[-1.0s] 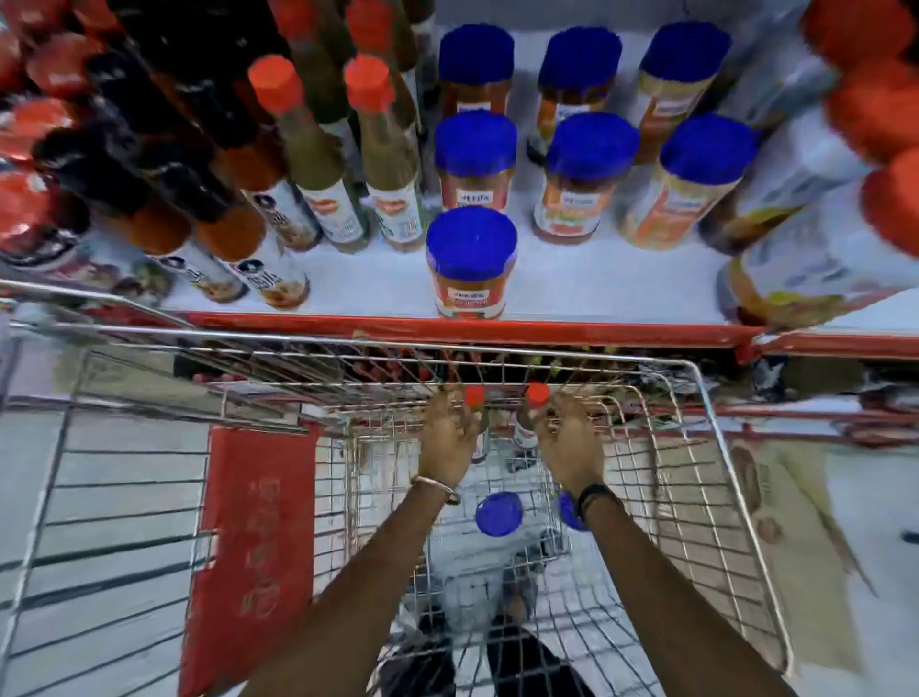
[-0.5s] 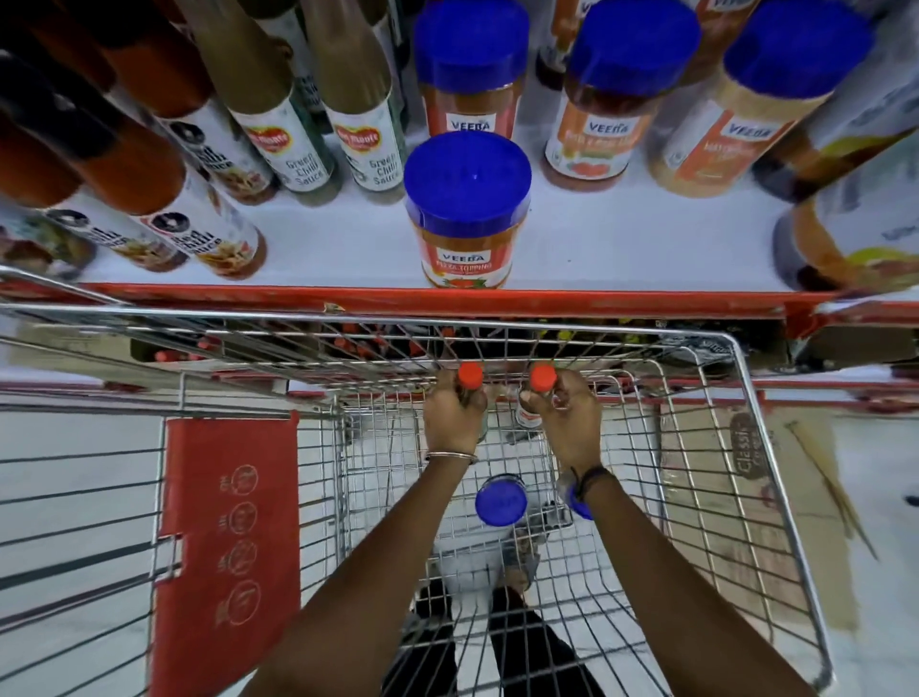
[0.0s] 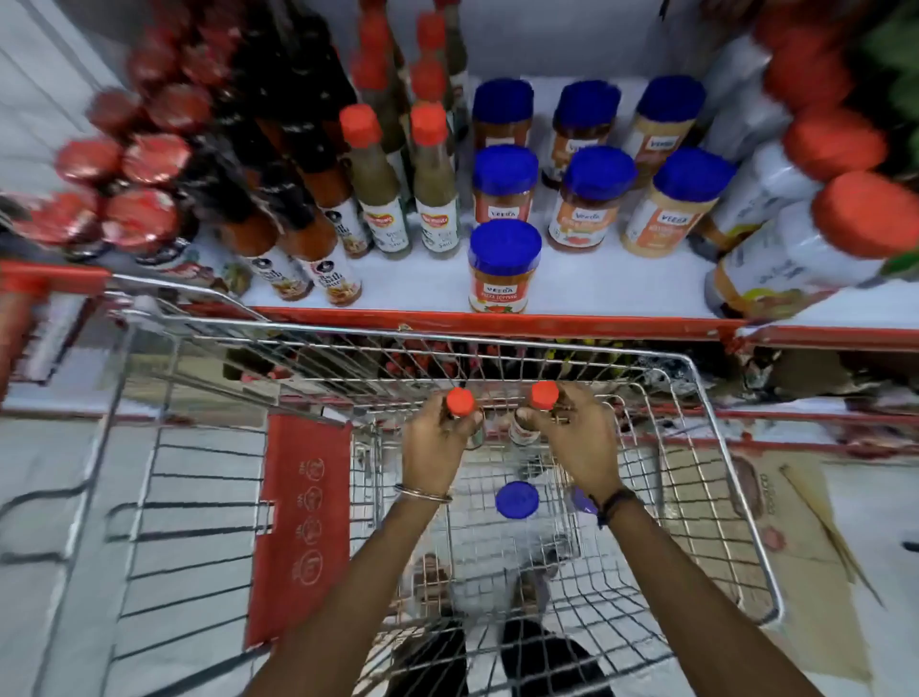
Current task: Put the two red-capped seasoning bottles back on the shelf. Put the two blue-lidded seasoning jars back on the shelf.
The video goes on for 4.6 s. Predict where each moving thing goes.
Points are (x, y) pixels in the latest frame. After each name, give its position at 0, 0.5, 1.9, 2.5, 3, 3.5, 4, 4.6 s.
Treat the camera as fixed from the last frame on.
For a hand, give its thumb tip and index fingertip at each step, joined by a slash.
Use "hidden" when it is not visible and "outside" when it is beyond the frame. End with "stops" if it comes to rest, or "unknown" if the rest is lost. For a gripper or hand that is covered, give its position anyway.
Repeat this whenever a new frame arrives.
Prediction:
red-capped green sauce bottle: (465, 421) (363, 305) (371, 235) stops
red-capped green sauce bottle: (533, 415) (457, 305) (436, 231) stops
blue-lidded seasoning jar: (517, 500) (517, 500) (517, 500) (524, 498) (537, 480) (619, 321) (626, 265) (604, 266)
blue-lidded seasoning jar: (583, 499) (583, 499) (583, 499) (586, 495) (601, 478) (731, 304) (674, 264) (676, 262)
left hand: (480, 415)/(464, 403) (368, 283)/(329, 229) (405, 291)/(393, 254) (543, 513)/(520, 460) (538, 507)/(534, 452) (660, 360)/(624, 267) (626, 281)/(639, 219) (543, 257)/(552, 233)
right hand: (519, 411)/(534, 397) (429, 270)/(467, 244) (480, 309)/(503, 283) (584, 530)/(578, 466) (624, 500)/(605, 453) (733, 344)/(755, 248) (700, 278)/(691, 209) (650, 259)/(677, 196)

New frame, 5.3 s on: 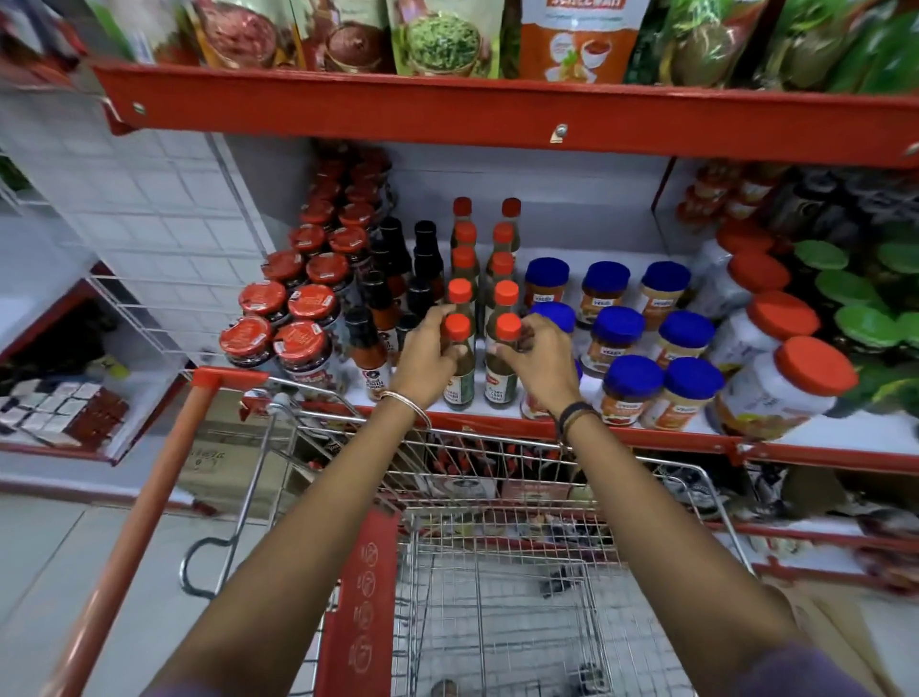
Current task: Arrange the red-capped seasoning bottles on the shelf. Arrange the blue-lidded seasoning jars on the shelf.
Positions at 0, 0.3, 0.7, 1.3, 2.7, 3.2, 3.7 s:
left hand: (459, 349)/(454, 308) (463, 346)/(453, 321) (467, 350)/(446, 339) (470, 359)/(442, 349) (613, 452)/(594, 397) (695, 466)/(663, 401) (676, 464)/(657, 402)
right hand: (490, 348)/(511, 340) (493, 353)/(499, 337) (488, 355)/(499, 345) (494, 365)/(499, 354) (689, 416)/(645, 397) (752, 415)/(710, 398) (778, 412)/(721, 399)

